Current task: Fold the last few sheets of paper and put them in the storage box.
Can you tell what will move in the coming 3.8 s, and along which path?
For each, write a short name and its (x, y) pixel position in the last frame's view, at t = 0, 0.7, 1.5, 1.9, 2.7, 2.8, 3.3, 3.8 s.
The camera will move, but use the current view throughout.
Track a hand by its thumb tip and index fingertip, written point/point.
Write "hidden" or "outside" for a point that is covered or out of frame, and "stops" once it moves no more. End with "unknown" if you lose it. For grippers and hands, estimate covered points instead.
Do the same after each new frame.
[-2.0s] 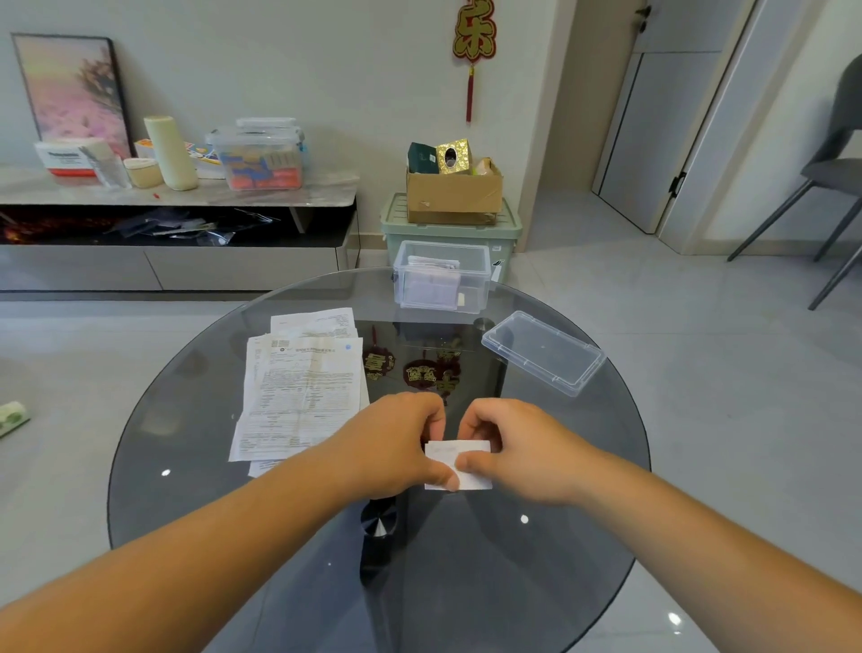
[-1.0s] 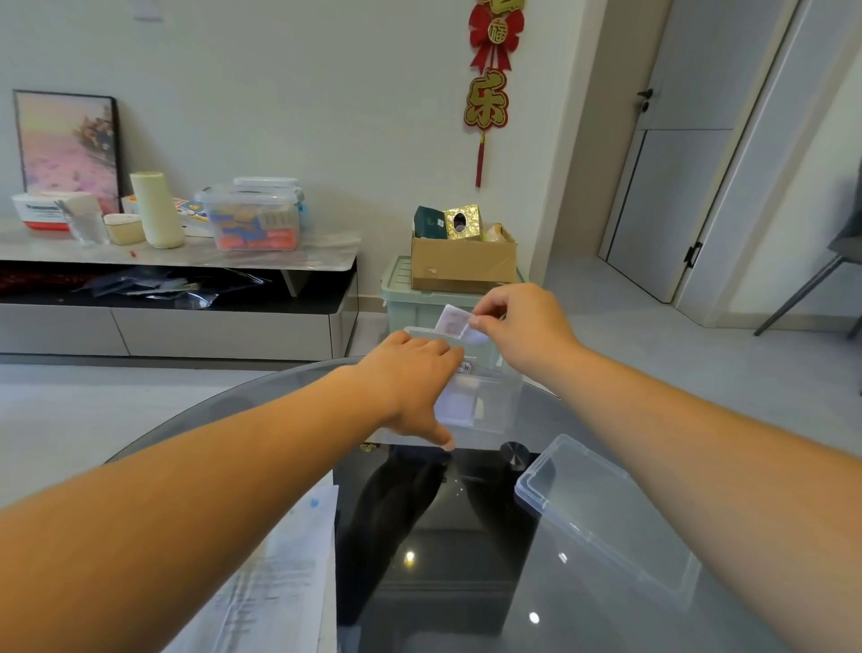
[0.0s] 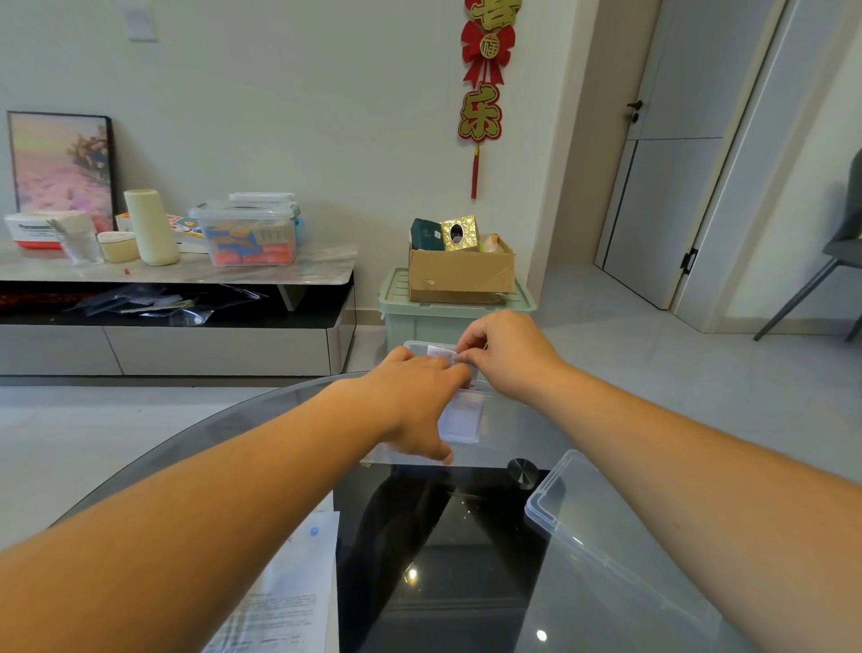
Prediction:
printed paper sheet with blue dot: (285, 595) (285, 595) outside outside outside outside outside outside
left hand: (458, 453)/(471, 381) (470, 449)/(473, 355) (321, 535)/(309, 498) outside outside outside unknown
right hand: (460, 353)/(454, 359) (475, 340)/(457, 357) (407, 640)/(397, 587) outside unknown

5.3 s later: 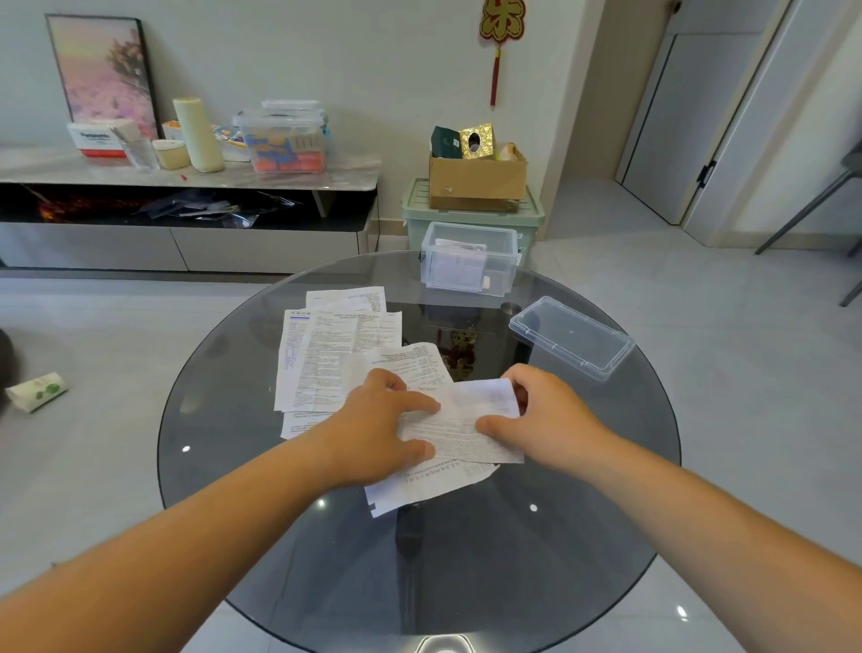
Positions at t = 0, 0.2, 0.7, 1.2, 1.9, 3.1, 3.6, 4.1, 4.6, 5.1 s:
printed paper sheet with blue dot: (461, 420) (470, 397) (485, 374) (469, 426) (454, 423) (462, 437) (498, 404) (488, 408) (465, 420) (473, 409)
printed white paper leaflet: (424, 474) (424, 474) (424, 474) (424, 474) (424, 474) (424, 474) (413, 423) (394, 370) stops
left hand: (437, 446)/(440, 401) (451, 426)/(442, 385) (474, 370)/(468, 352) (442, 422)/(438, 432) (450, 435)/(410, 425) (463, 458)/(449, 401) (437, 438)/(428, 366) (468, 397)/(479, 398) (464, 422)/(446, 387) (466, 401)/(446, 410)
right hand: (474, 420)/(494, 400) (488, 389)/(488, 371) (495, 374)/(497, 375) (487, 432)/(488, 433) (449, 433)/(469, 378) (471, 433)/(484, 409) (513, 391)/(517, 376) (488, 411)/(489, 398) (472, 422)/(480, 421) (465, 433)/(487, 401)

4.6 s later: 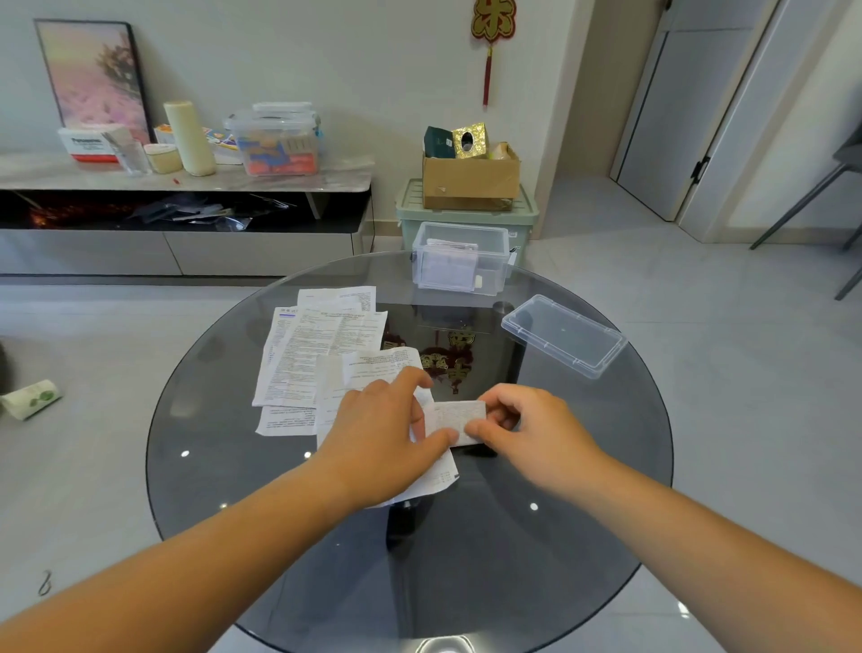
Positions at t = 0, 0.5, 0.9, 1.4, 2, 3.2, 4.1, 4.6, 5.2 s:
printed paper sheet with blue dot: (455, 420) (463, 409) (457, 422) (459, 430) (458, 437) (459, 435) (465, 212) (460, 224) (458, 228)
left hand: (454, 423)/(436, 387) (456, 401)/(437, 411) (455, 418)/(422, 417) (451, 429)/(451, 415) (452, 442)/(449, 419) (453, 444)/(443, 410) (463, 268)/(448, 229) (463, 283)/(465, 243) (458, 286)/(463, 247)
right hand: (463, 422)/(471, 421) (456, 433)/(477, 401) (451, 418)/(476, 403) (444, 434)/(460, 405) (467, 437)/(462, 401) (450, 458)/(472, 430) (474, 199)/(468, 207) (466, 215)/(468, 223) (470, 219)/(464, 227)

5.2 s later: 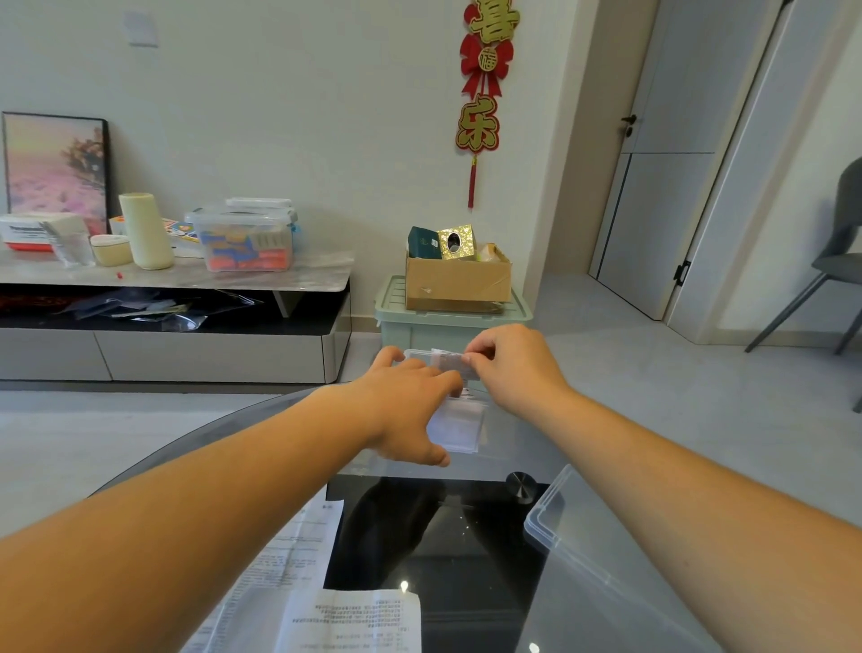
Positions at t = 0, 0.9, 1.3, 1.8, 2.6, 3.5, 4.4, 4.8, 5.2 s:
printed white paper leaflet: (343, 623) (343, 623) (343, 623) (343, 623) (343, 623) outside outside outside outside
left hand: (454, 453)/(460, 388) (453, 453)/(464, 384) (457, 452)/(465, 373) (458, 451)/(458, 366) (454, 446)/(440, 352) unknown
right hand: (469, 351)/(461, 360) (468, 355)/(460, 364) (468, 356)/(455, 354) (460, 366)/(449, 350) (478, 411)/(466, 399) unknown

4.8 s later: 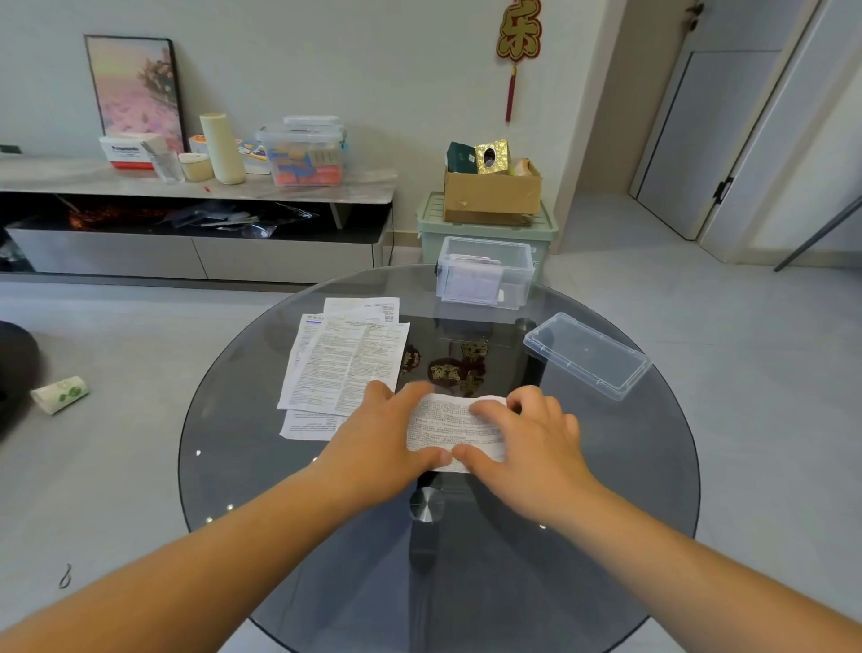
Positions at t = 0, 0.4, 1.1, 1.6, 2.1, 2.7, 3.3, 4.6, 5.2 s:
printed white paper leaflet: (453, 431) (458, 438) (463, 425) (457, 413) (448, 439) (460, 441) (457, 440) (464, 451) (462, 447)
left hand: (454, 447)/(434, 376) (450, 463)/(435, 403) (465, 464)/(442, 408) (471, 420)/(477, 402) (439, 444)/(419, 452) (448, 452)/(450, 422) (453, 466)/(450, 432) (453, 450)/(448, 456) (458, 460)/(451, 422)
right hand: (453, 438)/(470, 394) (475, 458)/(478, 405) (486, 416)/(491, 421) (484, 422)/(482, 421) (472, 440)/(482, 423) (457, 441)/(477, 380) (488, 436)/(497, 393) (478, 449)/(478, 447) (452, 454)/(478, 407)

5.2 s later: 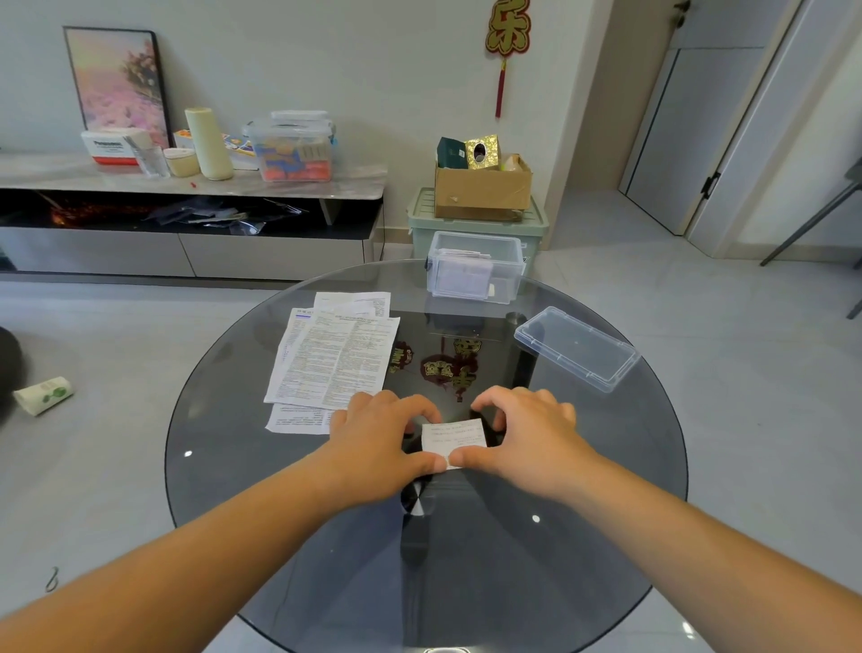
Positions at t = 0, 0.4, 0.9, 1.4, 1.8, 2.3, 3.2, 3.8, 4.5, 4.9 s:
printed white paper leaflet: (454, 442) (454, 444) (463, 452) (469, 418) (484, 283) (471, 232) (467, 238) (463, 240) hidden hidden
left hand: (449, 453)/(442, 416) (449, 455)/(436, 421) (456, 466)/(442, 430) (458, 412)/(449, 416) (475, 283)/(466, 281) (472, 286)/(467, 250) (470, 290)/(471, 260) (468, 291)/(473, 258) (468, 291)/(475, 257) (470, 289)/(477, 246)
right hand: (443, 448)/(469, 401) (463, 447)/(485, 395) (452, 461)/(458, 434) (462, 408)/(470, 414) (485, 272)/(485, 279) (472, 223)/(472, 225) (472, 227)/(467, 232) (469, 231)/(468, 236) (470, 236)/(466, 243) (487, 217)/(477, 237)

